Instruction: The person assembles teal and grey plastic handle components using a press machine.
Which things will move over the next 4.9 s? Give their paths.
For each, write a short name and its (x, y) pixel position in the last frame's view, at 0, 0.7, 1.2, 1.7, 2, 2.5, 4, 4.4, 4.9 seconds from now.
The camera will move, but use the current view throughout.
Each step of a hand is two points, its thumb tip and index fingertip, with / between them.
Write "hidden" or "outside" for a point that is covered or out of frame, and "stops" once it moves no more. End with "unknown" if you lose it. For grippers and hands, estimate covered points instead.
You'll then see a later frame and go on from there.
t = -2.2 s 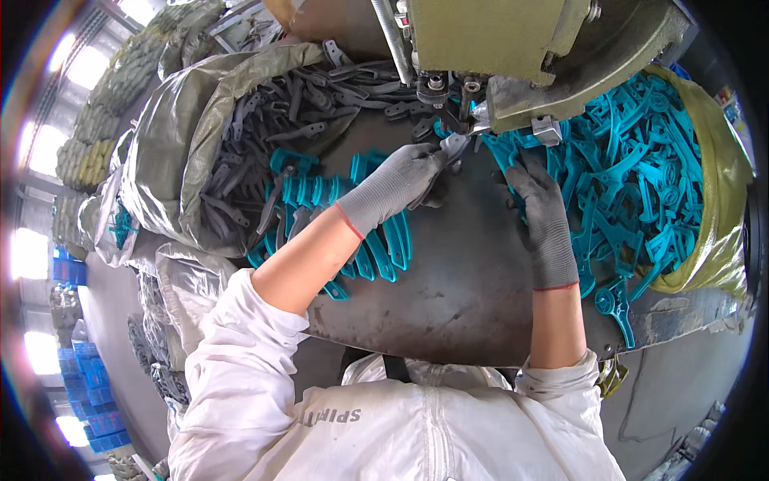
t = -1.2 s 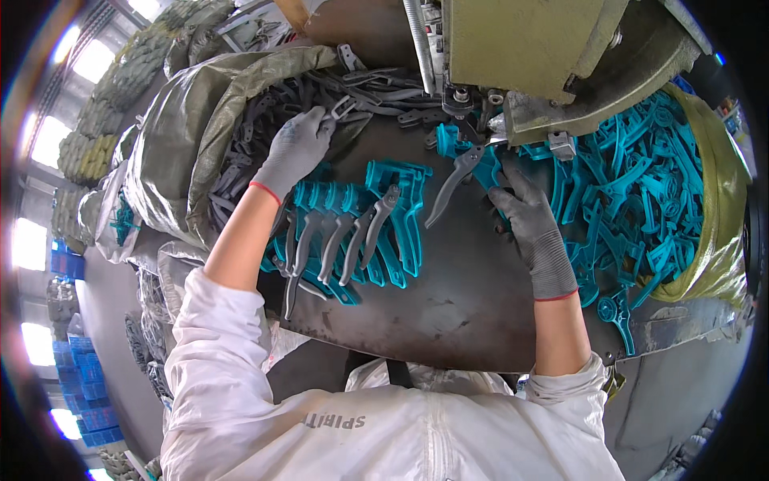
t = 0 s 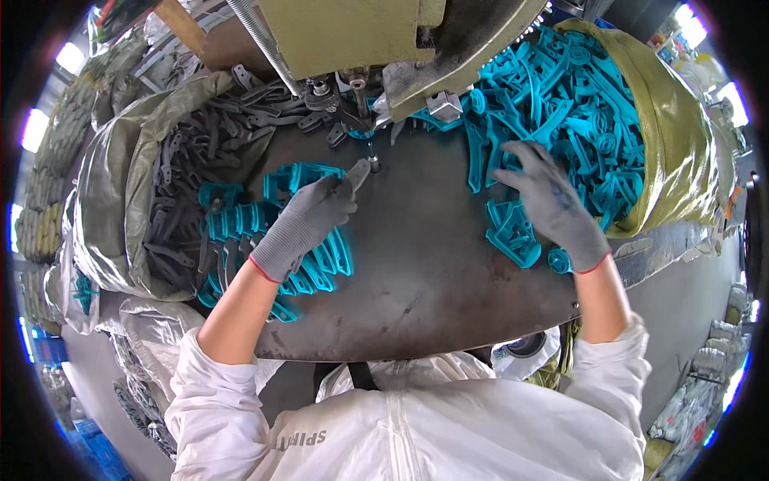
grey plastic lever: (337, 218) (296, 235) stops
teal plastic handle frame: (367, 179) (324, 224) (324, 224) (324, 224) (324, 224) hidden hidden hidden hidden
grey plastic lever: (353, 180) (352, 160) (354, 178) (353, 183) (355, 156) hidden hidden (277, 224) (277, 224)
teal plastic handle frame: (514, 228) (401, 144) (384, 151) (369, 156) (366, 152) (260, 203) stops
grey plastic lever: hidden hidden hidden (232, 94) (329, 172) (308, 170) (339, 176) (352, 181) (334, 189)
teal plastic handle frame: hidden hidden hidden hidden hidden (371, 133) (382, 148) (391, 153) (373, 153)
left hand: (352, 195)/(355, 190) (370, 147)/(375, 165) (253, 125)/(258, 113) (245, 111)/(245, 102) (364, 176)/(358, 192) (315, 187)/(319, 182) (361, 175)/(368, 164) (272, 123)/(271, 123) (218, 137)/(221, 122)
right hand: (523, 189)/(500, 178) (418, 161)/(417, 130) (407, 175)/(408, 148) (406, 182)/(406, 157) (396, 182)/(393, 163) (396, 122)/(403, 108) (405, 164)/(403, 135) (412, 173)/(409, 144) (405, 175)/(403, 148)

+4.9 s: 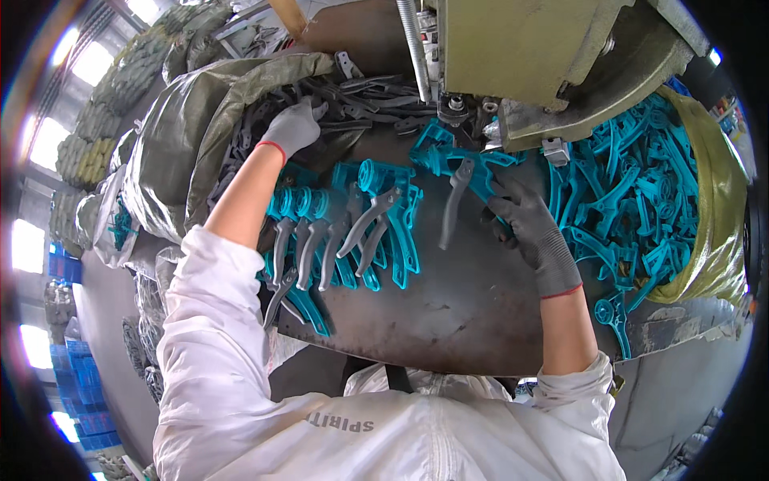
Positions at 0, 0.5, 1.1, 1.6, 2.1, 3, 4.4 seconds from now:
grey plastic lever: (454, 201) (435, 221) (413, 244) (413, 244) (413, 244) hidden hidden
teal plastic handle frame: (478, 176) (480, 195) (423, 235) (423, 235) (423, 235) hidden hidden
grey plastic lever: (315, 111) (470, 183) (449, 176) (455, 177) (459, 188) (399, 250) (399, 250)
teal plastic handle frame: hidden hidden (508, 166) (481, 170) (486, 170) (419, 244) (419, 244)
left hand: (309, 117)/(313, 103) (480, 186)/(469, 203) (450, 178)/(443, 184) (445, 198)/(448, 193) (359, 134)/(354, 116) (439, 205)/(443, 200) (389, 108)/(385, 107)
right hand: (491, 201)/(491, 174) (479, 199)/(475, 176) (515, 177)/(515, 147) (485, 191)/(486, 165) (491, 199)/(491, 185) (545, 253)/(548, 216) (490, 200)/(488, 170)

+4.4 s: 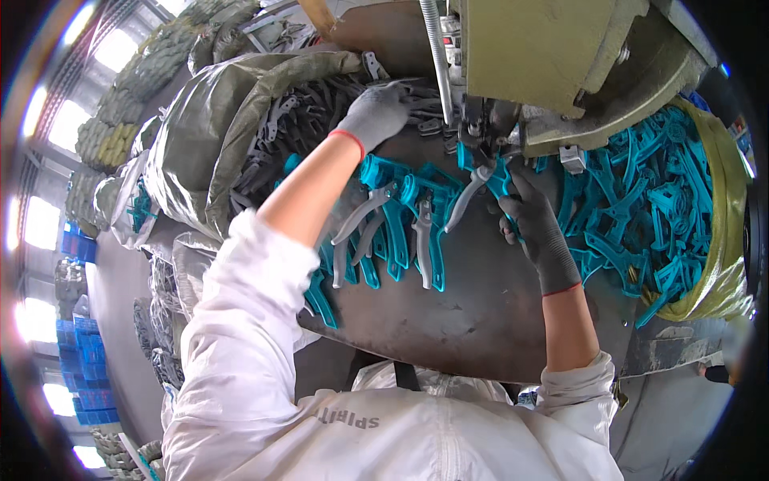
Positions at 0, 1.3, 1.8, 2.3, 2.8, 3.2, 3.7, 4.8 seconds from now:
grey plastic lever: (467, 195) (419, 249) (419, 249) (419, 249) (419, 249) (419, 249) (419, 249) hidden
teal plastic handle frame: (495, 178) (440, 238) (440, 238) (440, 238) (440, 238) (440, 238) (440, 238) hidden
grey plastic lever: hidden (471, 189) (474, 172) (474, 175) (473, 190) (479, 187) (480, 201) hidden
teal plastic handle frame: hidden (585, 267) (551, 185) (511, 172) (498, 175) (509, 167) (503, 185) hidden
large bunch of teal and grey handles: (367, 228) (367, 228) (367, 228) (367, 228) (367, 228) (367, 228) (348, 225) (355, 189)
left hand: (411, 108)/(407, 108) (464, 200)/(459, 200) (485, 162)/(488, 185) (479, 180)/(473, 186) (449, 197)/(446, 195) (243, 206)/(251, 201) (326, 284)/(267, 252) (301, 191)/(300, 179)
right hand: (505, 204)/(505, 175) (608, 257)/(613, 253) (555, 205)/(563, 174) (518, 195)/(520, 165) (504, 198)/(501, 185) (514, 190)/(512, 168) (509, 200)/(509, 179) (420, 192)/(421, 163)

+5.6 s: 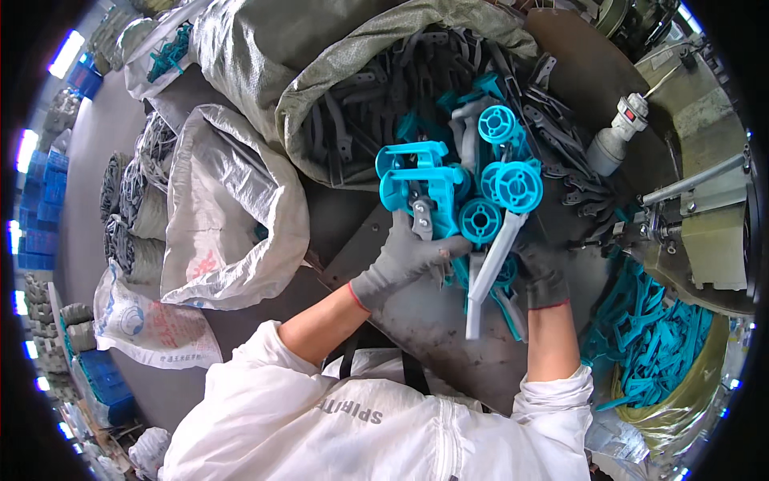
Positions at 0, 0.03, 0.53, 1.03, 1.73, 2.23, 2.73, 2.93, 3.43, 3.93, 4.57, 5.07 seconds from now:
large bunch of teal and grey handles: (466, 198) (465, 196) (482, 191) (238, 192) (264, 244) (264, 244) (264, 244) (264, 244) (264, 244) hidden hidden hidden
small bunch of teal and grey handles: hidden hidden hidden (401, 170) (401, 170) (470, 143) (479, 136) (421, 147) (242, 242) hidden hidden hidden
grey plastic lever: hidden hidden hidden hidden hidden hidden hidden hidden hidden hidden (492, 140) (593, 247)
teal plastic handle frame: hidden hidden hidden hidden hidden hidden hidden hidden hidden hidden (626, 328) (620, 276)
left hand: (461, 247)/(442, 188) (463, 245)/(442, 188) (475, 276)/(454, 215) (238, 260)/(221, 236) (297, 290)/(291, 265) (374, 163)/(357, 136) (451, 164)/(421, 115) (401, 207)/(355, 144) (216, 243)/(220, 230) (325, 151)/(350, 124) (464, 161)/(487, 142) (587, 235)/(574, 237)
right hand: (502, 234)/(513, 193) (501, 233)/(510, 192) (514, 240)/(521, 207) (225, 214)/(222, 195) (408, 231)/(371, 207) (476, 170)/(488, 160) (470, 158)/(489, 134) (414, 194)/(434, 161) (273, 243)/(275, 201) (509, 321)/(513, 293) (645, 321)/(645, 303) (615, 278)/(617, 260)

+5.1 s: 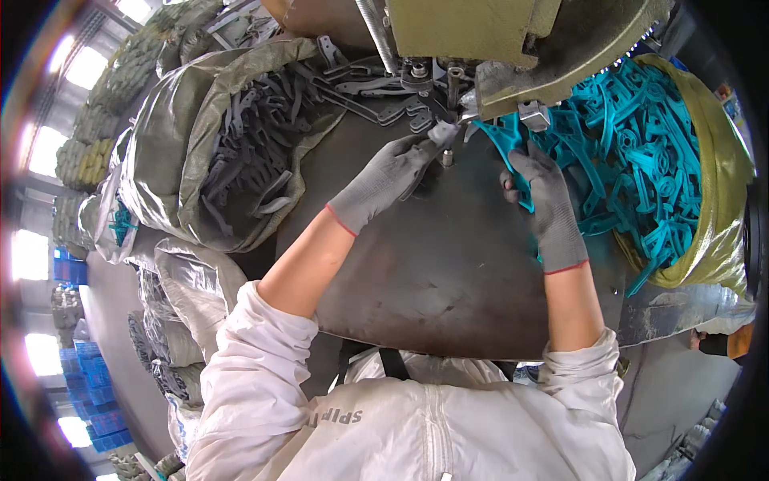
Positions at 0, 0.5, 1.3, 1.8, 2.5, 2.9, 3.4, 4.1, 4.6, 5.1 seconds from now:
grey plastic lever: (433, 147) (440, 165) (433, 177) (347, 244) stops
teal plastic handle frame: (506, 147) (467, 148) (454, 150) (403, 210) stops
grey plastic lever: hidden hidden (365, 153) (423, 166) (431, 151) (430, 167) (427, 168) (385, 213) (359, 243) (359, 243)
teal plastic handle frame: hidden hidden hidden hidden (476, 143) (451, 145) (456, 146) (460, 169) (390, 216) (390, 216)
grey plastic lever: hidden hidden hidden hidden hidden hidden (278, 197) (439, 150) (405, 154) (424, 155)
teal plastic handle frame: hidden hidden hidden hidden hidden hidden hidden hidden (598, 139) (503, 141)
left hand: (438, 140)/(442, 151) (443, 163)/(438, 174) (374, 165)/(368, 156) (421, 162)/(433, 174) (444, 142)/(444, 164) (425, 164)/(426, 170) (278, 204)/(270, 201) (442, 150)/(455, 174) (418, 157)/(418, 163) (442, 145)/(447, 158)
right hand: (510, 152)/(509, 135) (468, 168)/(467, 145) (472, 174)/(469, 154) (517, 170)/(521, 133) (484, 164)/(489, 128) (466, 163)/(463, 140) (474, 164)/(474, 140) (465, 178)/(466, 160) (572, 163)/(596, 145) (507, 151)/(505, 134)

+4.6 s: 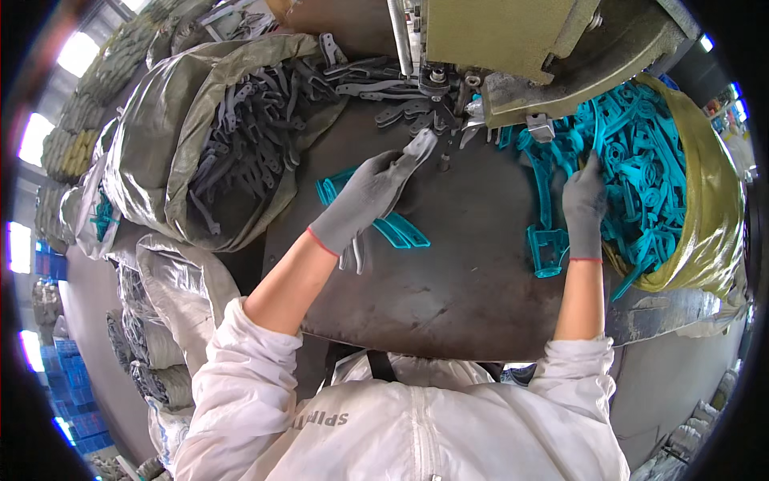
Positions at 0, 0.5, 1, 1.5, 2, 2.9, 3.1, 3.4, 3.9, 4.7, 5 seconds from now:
grey plastic lever: (411, 156) (434, 158) (409, 172) (415, 165) (378, 199) (323, 253) stops
teal plastic handle frame: (594, 150) (507, 148) (448, 150) (457, 147) (465, 174) (348, 231) stops
grey plastic lever: hidden hidden hidden (301, 133) (452, 153) (437, 154) (419, 151) (429, 172) (422, 175) (381, 243) (381, 243)
teal plastic handle frame: hidden hidden hidden hidden (533, 164) (482, 149) (466, 146) (468, 151) (464, 151) (399, 209) (399, 209)
grey plastic lever: hidden hidden hidden hidden hidden hidden hidden hidden hidden (285, 116) (426, 168)
teal plastic handle frame: hidden hidden hidden hidden (575, 239) (575, 239) (575, 239) (575, 239) (575, 239) (575, 239) (532, 180)
left hand: (417, 160)/(415, 166) (442, 150)/(446, 163) (400, 161)/(401, 159) (301, 145)/(300, 125) (431, 185)/(438, 172) (446, 149)/(446, 163) (442, 148)/(443, 165) (370, 146)/(374, 139) (261, 157)/(281, 143) (295, 136)/(299, 118) (416, 184)/(420, 177)
right hand: (564, 172)/(588, 155) (505, 158)/(503, 141) (473, 176)/(476, 142) (473, 172)/(473, 145) (465, 183)/(463, 161) (484, 168)/(488, 137) (474, 169)/(476, 136) (471, 174)/(477, 141) (476, 172)/(468, 154) (542, 215)/(530, 181) (546, 215)/(537, 178)

